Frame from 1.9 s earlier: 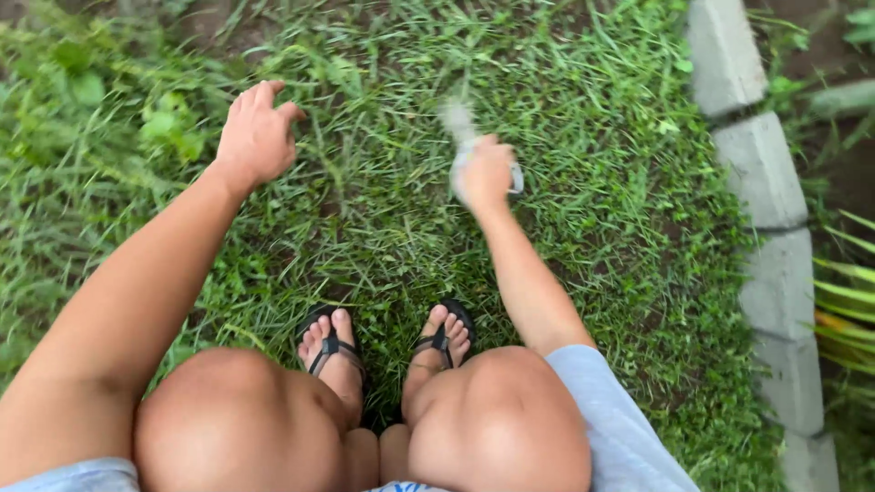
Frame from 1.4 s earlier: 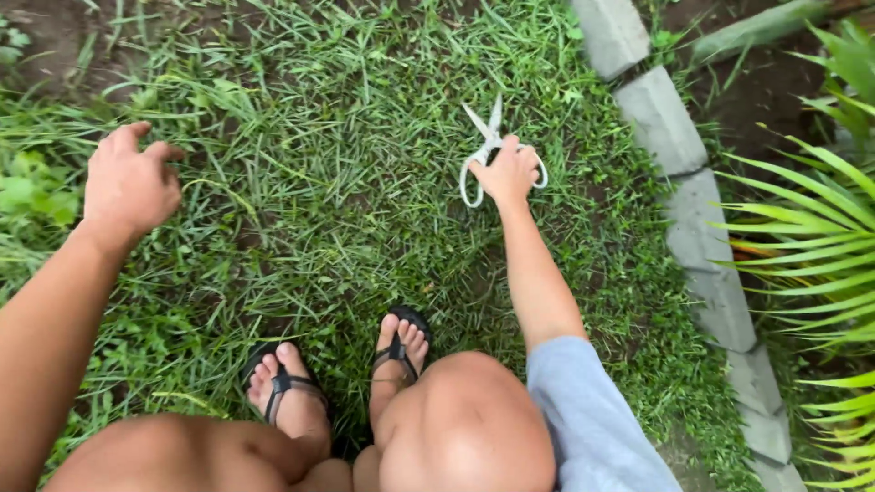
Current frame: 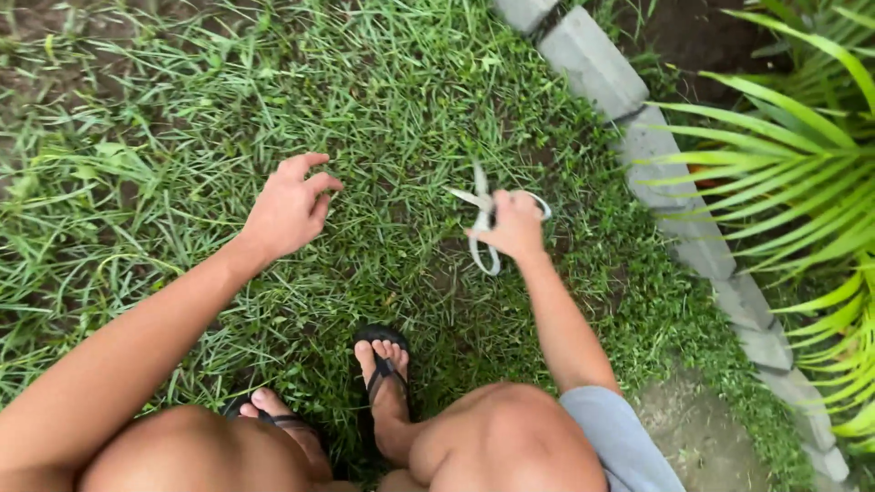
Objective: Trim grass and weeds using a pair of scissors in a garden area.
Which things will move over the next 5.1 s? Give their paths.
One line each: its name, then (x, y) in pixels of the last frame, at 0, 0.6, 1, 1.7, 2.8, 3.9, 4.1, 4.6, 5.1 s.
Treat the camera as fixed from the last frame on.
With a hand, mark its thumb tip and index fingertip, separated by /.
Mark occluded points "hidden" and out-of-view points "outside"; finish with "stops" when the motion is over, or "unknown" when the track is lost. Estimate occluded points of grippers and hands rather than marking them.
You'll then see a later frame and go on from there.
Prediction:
white-handled scissors: (489, 209) (456, 177) (448, 207) (431, 187) (564, 267) (489, 219) (527, 276) (614, 299) (593, 267)
left hand: (325, 202)/(336, 187) (298, 208)/(310, 192) (312, 204)/(322, 190) (311, 187)/(320, 173) (368, 178)/(377, 168) (290, 300)/(283, 270) (275, 243)/(262, 222) (381, 286)/(375, 266) (349, 298)/(342, 276)
right hand: (467, 237)/(496, 204) (447, 203)/(466, 184) (432, 234)/(448, 197) (423, 209)/(443, 180) (559, 297)/(570, 262) (475, 240)/(493, 223) (508, 299)/(530, 263) (587, 316)/(621, 297) (572, 286)/(602, 261)

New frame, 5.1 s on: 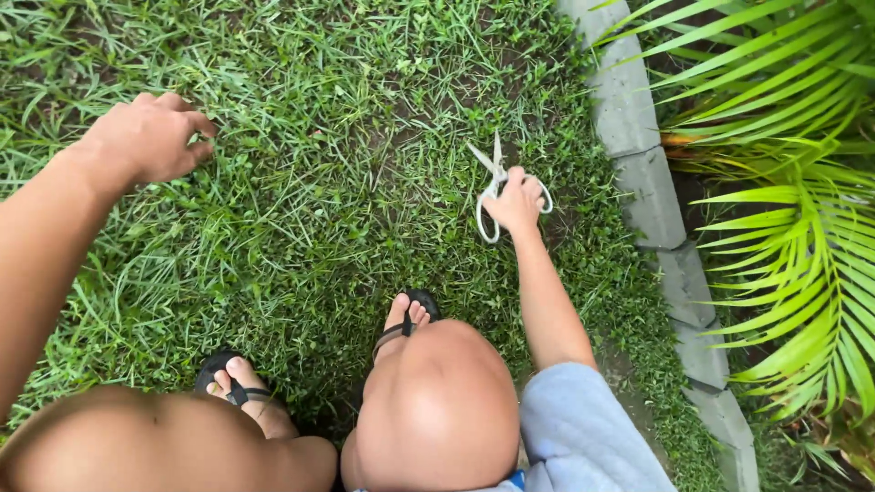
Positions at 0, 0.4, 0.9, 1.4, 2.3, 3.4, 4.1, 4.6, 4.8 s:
white-handled scissors: (502, 180) (490, 149) (483, 193) (496, 221) (407, 207) (325, 185) (287, 161) (241, 225) (243, 218)
left hand: (212, 151)/(212, 133) (173, 144)/(173, 128) (181, 147)/(181, 128) (186, 149)/(186, 133) (160, 120)/(161, 103) unknown
right hand: (480, 198)/(511, 175) (466, 158)/(491, 159) (464, 214)/(494, 189) (477, 234)/(504, 213) (406, 220)/(412, 196) (327, 218)/(325, 172) (301, 186)/(275, 143) (247, 260)/(250, 213) (248, 227)/(254, 211)

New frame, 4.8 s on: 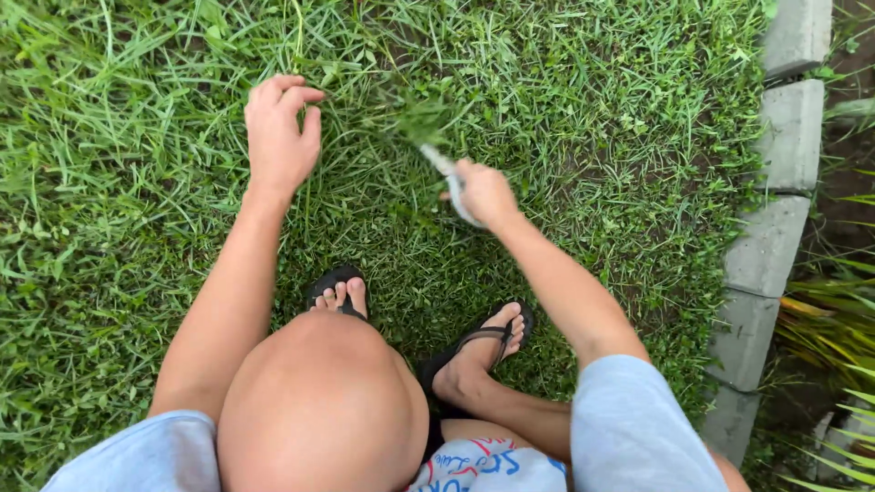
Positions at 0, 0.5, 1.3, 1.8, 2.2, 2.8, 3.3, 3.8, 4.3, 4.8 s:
white-handled scissors: (451, 174) (457, 204) (437, 210) (474, 140) (490, 138) (401, 137) (390, 114) (417, 153) (373, 122) (392, 71)
left hand: (316, 110)/(315, 96) (306, 106)/(305, 95) (292, 109)/(292, 98) (309, 136)/(329, 132) (324, 77)/(311, 64) (188, 25)/outside (224, 80)/(215, 59) (257, 78)/(251, 61) (257, 82)/(248, 62) (259, 87)/(250, 67)
right hand: (451, 184)/(463, 173) (450, 244)/(468, 190) (452, 233)/(446, 197) (461, 161)/(478, 135) (497, 152)/(498, 130) (391, 173)/(414, 125) (390, 128)/(405, 113) (414, 182)/(431, 148) (391, 136)/(401, 118) (380, 101)/(410, 75)

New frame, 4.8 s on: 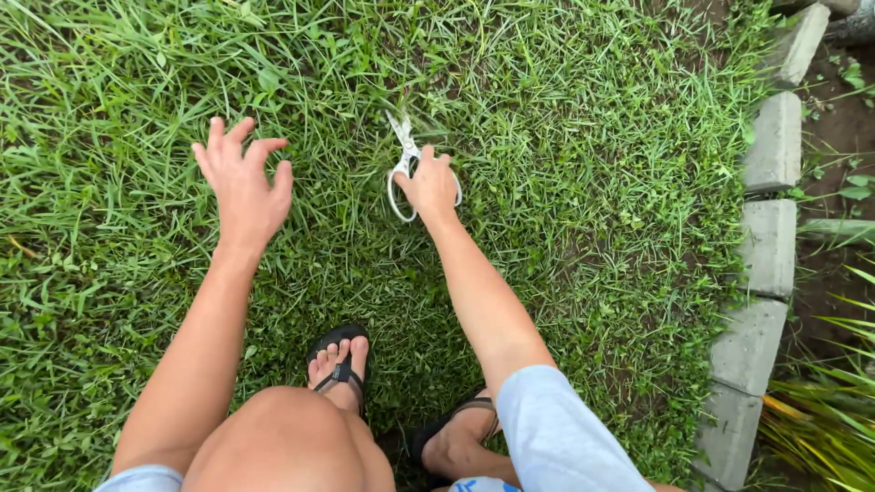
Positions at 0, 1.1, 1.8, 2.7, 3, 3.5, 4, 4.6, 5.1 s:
white-handled scissors: (412, 154) (478, 170) (462, 129) (373, 86) (424, 119) (386, 106) (343, 96) (344, 117) (434, 155)
left hand: (288, 166)/(284, 148) (307, 166)/(304, 148) (296, 180)/(293, 161) (238, 181)/(231, 162) (233, 172)/(228, 154) (225, 176)/(218, 157) (221, 177)/(215, 160) (229, 175)/(221, 156) (236, 170)/(229, 152)
right hand: (397, 180)/(427, 159) (459, 192)/(487, 169) (434, 148)/(475, 124) (359, 103)/(389, 98) (411, 156)/(428, 106) (365, 135)/(394, 110) (344, 109)/(358, 93) (340, 159)/(358, 112) (424, 193)/(436, 139)

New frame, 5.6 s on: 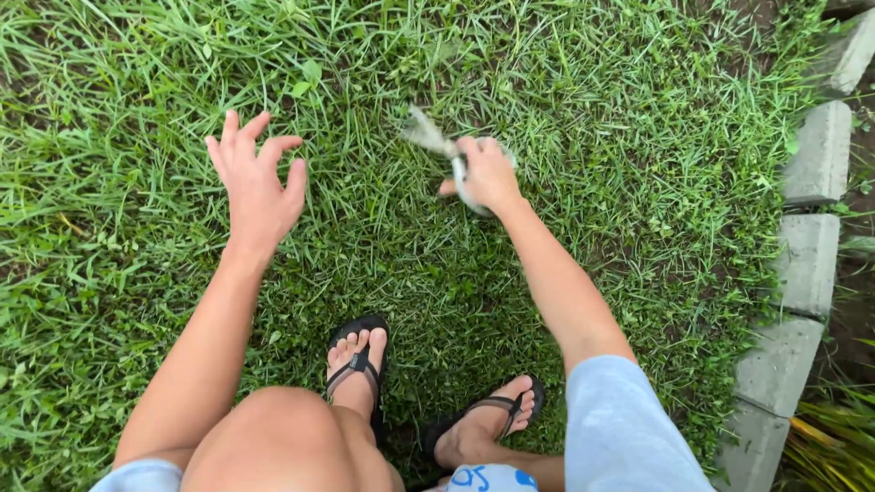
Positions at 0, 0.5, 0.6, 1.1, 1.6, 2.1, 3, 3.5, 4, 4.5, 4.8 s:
white-handled scissors: (455, 154) (399, 139) (416, 129) (407, 198) (410, 192) (432, 151) (465, 219) (451, 201) (381, 232) (470, 201) (448, 238)
left hand: (301, 164)/(298, 146) (305, 163)/(301, 144) (305, 162)/(302, 144) (324, 158)/(322, 141) (302, 151)/(299, 133) (275, 150)/(270, 133) (278, 152)/(272, 135) (298, 152)/(294, 136) (305, 150)/(301, 134) (305, 150)/(301, 135) (318, 152)/(315, 136)
right hand: (431, 190)/(453, 155) (395, 162)/(417, 140) (411, 139)/(429, 139) (405, 236)/(419, 189) (399, 227)/(416, 176) (411, 177)/(426, 151) (465, 244)/(463, 199) (431, 231)/(453, 207) (394, 253)/(390, 222) (458, 242)/(469, 190) (453, 268)/(452, 225)

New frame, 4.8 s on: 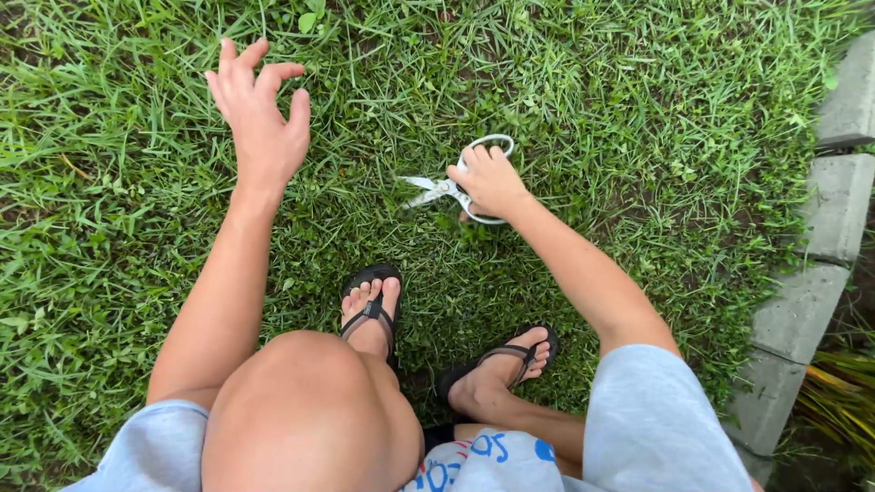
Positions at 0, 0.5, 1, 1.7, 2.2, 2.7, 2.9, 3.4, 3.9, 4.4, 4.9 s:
white-handled scissors: (454, 187) (525, 145) (562, 193) (540, 151) (538, 130) (501, 151) (506, 155) (494, 176) (510, 228) (524, 228) (619, 223)
left hand: (305, 95)/(300, 76) (429, 181)/(428, 171) outside (422, 82)/(413, 60) (426, 90)/(419, 72) (436, 95)/(431, 57) (430, 96)/(427, 69) (428, 87)/(427, 69) (435, 91)/(433, 78) (434, 89)/(434, 74) (436, 96)/(436, 81)
right hand: (460, 220)/(458, 174) (512, 176)/(538, 139) (546, 223)/(578, 187) (531, 176)/(549, 147) (523, 146)/(533, 133) (495, 185)/(519, 147) (507, 172)/(518, 157) (501, 185)/(506, 173) (515, 254)/(522, 214) (523, 243)/(530, 212) (596, 240)/(614, 215)

